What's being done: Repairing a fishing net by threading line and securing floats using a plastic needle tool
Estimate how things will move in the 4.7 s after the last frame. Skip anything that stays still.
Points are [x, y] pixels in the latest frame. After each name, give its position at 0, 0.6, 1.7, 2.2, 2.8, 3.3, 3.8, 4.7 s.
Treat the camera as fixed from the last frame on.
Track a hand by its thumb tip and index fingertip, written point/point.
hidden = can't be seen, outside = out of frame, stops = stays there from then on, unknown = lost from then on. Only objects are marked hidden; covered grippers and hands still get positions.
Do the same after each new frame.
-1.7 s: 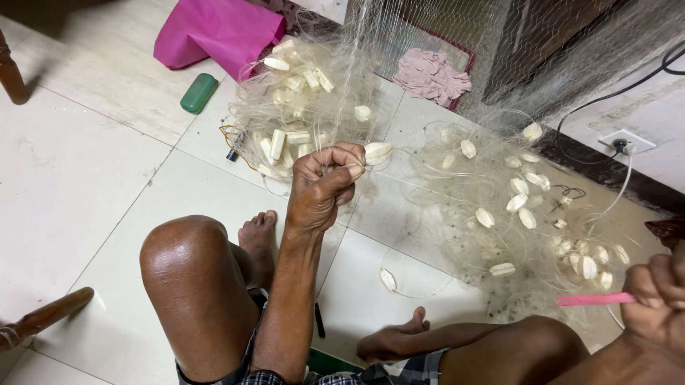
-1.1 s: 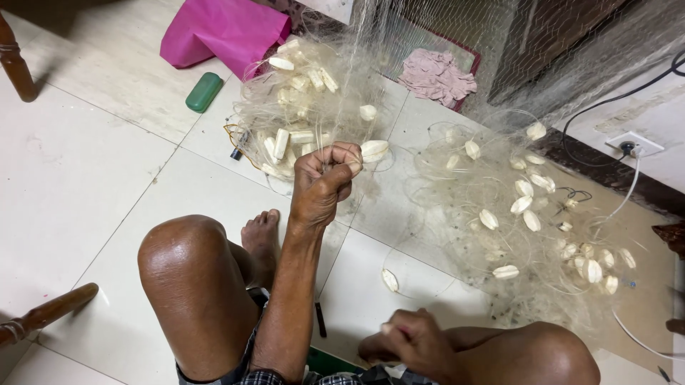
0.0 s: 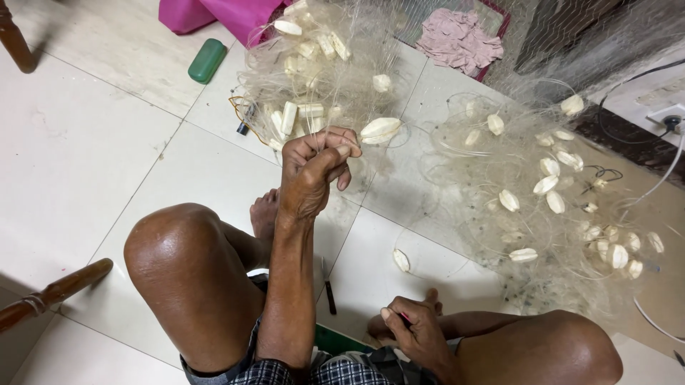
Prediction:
pink plastic netting needle: [405, 320] [443, 318] [449, 316] [445, 317] [446, 317] [429, 317] [420, 324] [432, 145]
white oval net float: [380, 130] [379, 124] [383, 130] [386, 130] [388, 132] [387, 128] [392, 121] [385, 125]
translucent nylon fishing net: [348, 70] [338, 59] [342, 60] [346, 61] [350, 61] [350, 61] [356, 43] [363, 50]
left hand: [343, 152]/[354, 151] [338, 150]/[341, 148] [338, 153]/[341, 152] [338, 155]/[348, 150] [339, 157]/[350, 151] [364, 159]/[361, 150] [364, 151]/[363, 144] [388, 155]/[384, 157]
right hand: [383, 314]/[392, 329] [421, 305]/[423, 322] [429, 300]/[424, 315] [423, 302]/[422, 319] [422, 306]/[419, 320] [405, 309]/[404, 327] [445, 284]/[429, 282] [416, 124]/[422, 129]

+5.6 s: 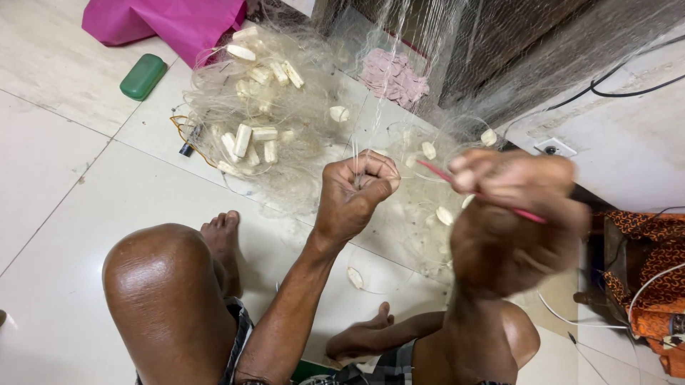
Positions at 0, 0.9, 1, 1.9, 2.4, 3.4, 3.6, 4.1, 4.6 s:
pink plastic netting needle: [482, 194] [451, 257] [476, 261] [616, 261] [593, 259] [391, 328] [380, 335] [372, 341] [389, 326]
white oval net float: [380, 156] [373, 158] [373, 160] [369, 159] [367, 159] [362, 158] [364, 158] [368, 164] [364, 158]
translucent nylon fishing net: [372, 96] [351, 100] [351, 100] [348, 100] stops
left hand: [394, 186]/[393, 186] [371, 181]/[370, 181] [371, 182]/[369, 181] [362, 179]/[361, 179] [356, 178]/[355, 177] [355, 192]/[354, 182] [361, 193]/[359, 185] [359, 190]/[361, 191] [353, 181]/[354, 181]
right hand: [490, 213]/[496, 192] [419, 290]/[414, 236] [453, 256]/[434, 238] [596, 240]/[597, 244] [565, 249]/[575, 265] [377, 336]/[398, 340] [368, 344]/[389, 346] [364, 346]/[381, 351] [372, 330]/[390, 338]

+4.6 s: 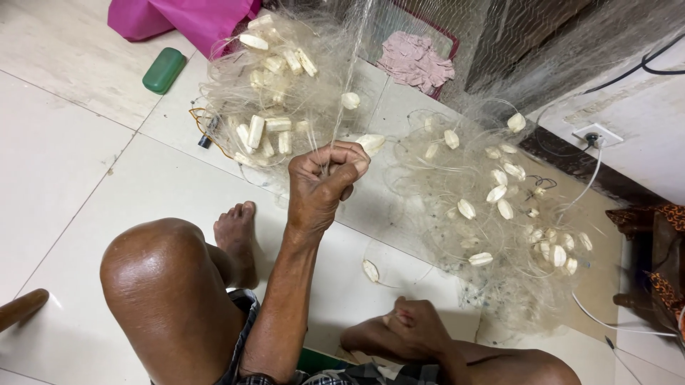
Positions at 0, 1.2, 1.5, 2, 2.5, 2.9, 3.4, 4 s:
pink plastic netting needle: [407, 318] [415, 204] [392, 202] [354, 171] [347, 172] [343, 172] stops
white oval net float: [369, 144] [347, 136] [352, 140] [362, 145] [369, 147] [367, 145] [373, 147] [377, 145]
translucent nylon fishing net: [345, 81] [312, 80] [312, 80] [316, 76] [311, 75] [317, 76] [322, 75] [324, 74]
left hand: [357, 169]/[359, 169] [315, 154]/[324, 150] [310, 151]/[324, 147] [308, 150]/[323, 147] [301, 144]/[317, 143] [295, 142]/[308, 138] [286, 142]/[300, 141] [286, 140]/[300, 143]
right hand: [389, 322]/[407, 330] [403, 203]/[412, 192] [378, 194]/[383, 186] [361, 175]/[363, 165] [356, 180]/[361, 169] [351, 180]/[355, 168] stops

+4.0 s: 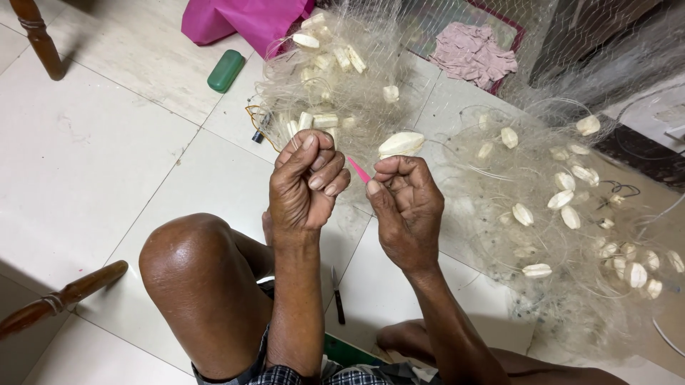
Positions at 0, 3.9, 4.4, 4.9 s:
white oval net float: [401, 145] [422, 155] [409, 153] [444, 156]
translucent nylon fishing net: [348, 75] [357, 82] [350, 81] [366, 75]
left hand: [311, 141]/[324, 144] [355, 169]/[352, 162] [365, 178]/[363, 169] [369, 180]/[367, 173]

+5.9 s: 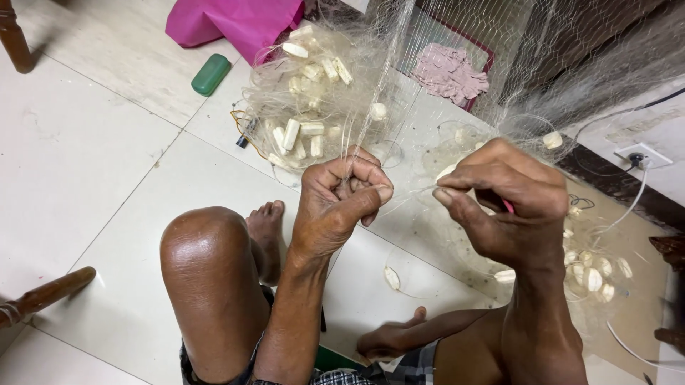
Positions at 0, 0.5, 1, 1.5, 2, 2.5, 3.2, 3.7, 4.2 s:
pink plastic netting needle: [507, 205] [477, 207] [477, 196] [478, 198] [481, 199] [484, 198] [455, 283] [470, 226] [471, 196]
white oval net float: [447, 173] [457, 186] [466, 197] [456, 181] [445, 165] [442, 155] [459, 161] [431, 171] [412, 162]
translucent nylon fishing net: [369, 88] [376, 93] [387, 100] [388, 103] [387, 101] [386, 100] [382, 98] [385, 100] [376, 98]
left hand: [384, 193]/[382, 190] [391, 194]/[390, 188] [383, 186]/[390, 183] [387, 199]/[389, 184] [387, 197]/[386, 183] [397, 195]/[391, 185] [385, 189]/[382, 186] [387, 190]/[385, 185] [371, 177]/[378, 174]
right hand: [441, 194]/[449, 185] [425, 196]/[425, 194] [432, 188]/[429, 184] [433, 193]/[437, 193] [433, 192]/[441, 197] [432, 190]/[441, 191] [382, 301]/[388, 286] [417, 221]/[429, 209] [422, 194]/[424, 197]

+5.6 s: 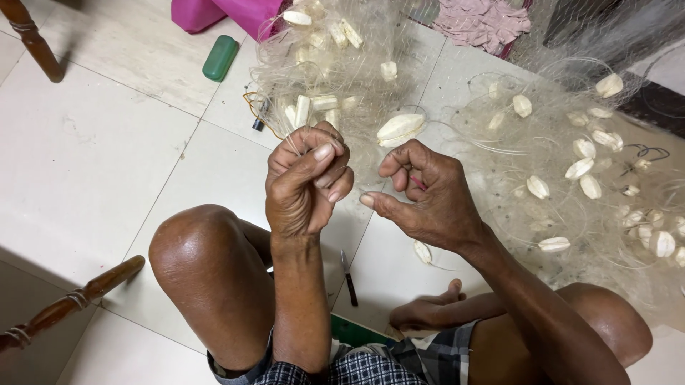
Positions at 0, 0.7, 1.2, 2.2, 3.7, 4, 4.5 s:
pink plastic netting needle: [418, 184] [475, 162] [491, 137] [500, 140] [502, 181] [489, 178] [465, 179]
white oval net float: [401, 129] [399, 123] [411, 117] [423, 122] hidden [507, 140] [495, 145]
translucent nylon fishing net: [345, 64] [350, 57] [367, 52] [362, 60] [368, 60] [369, 65] [365, 67]
left hand: [323, 150]/[331, 151] [331, 143]/[336, 145] [346, 134]/[346, 133] [361, 157]/[359, 138] [369, 165]/[366, 156] [375, 170]/[373, 164] [370, 170]/[369, 166]
right hand: [370, 205]/[384, 177] [438, 147]/[439, 151] [465, 104]/[465, 112] [474, 116]/[472, 121] [430, 172]/[444, 169] [419, 172]/[429, 168] [407, 176]/[414, 173]

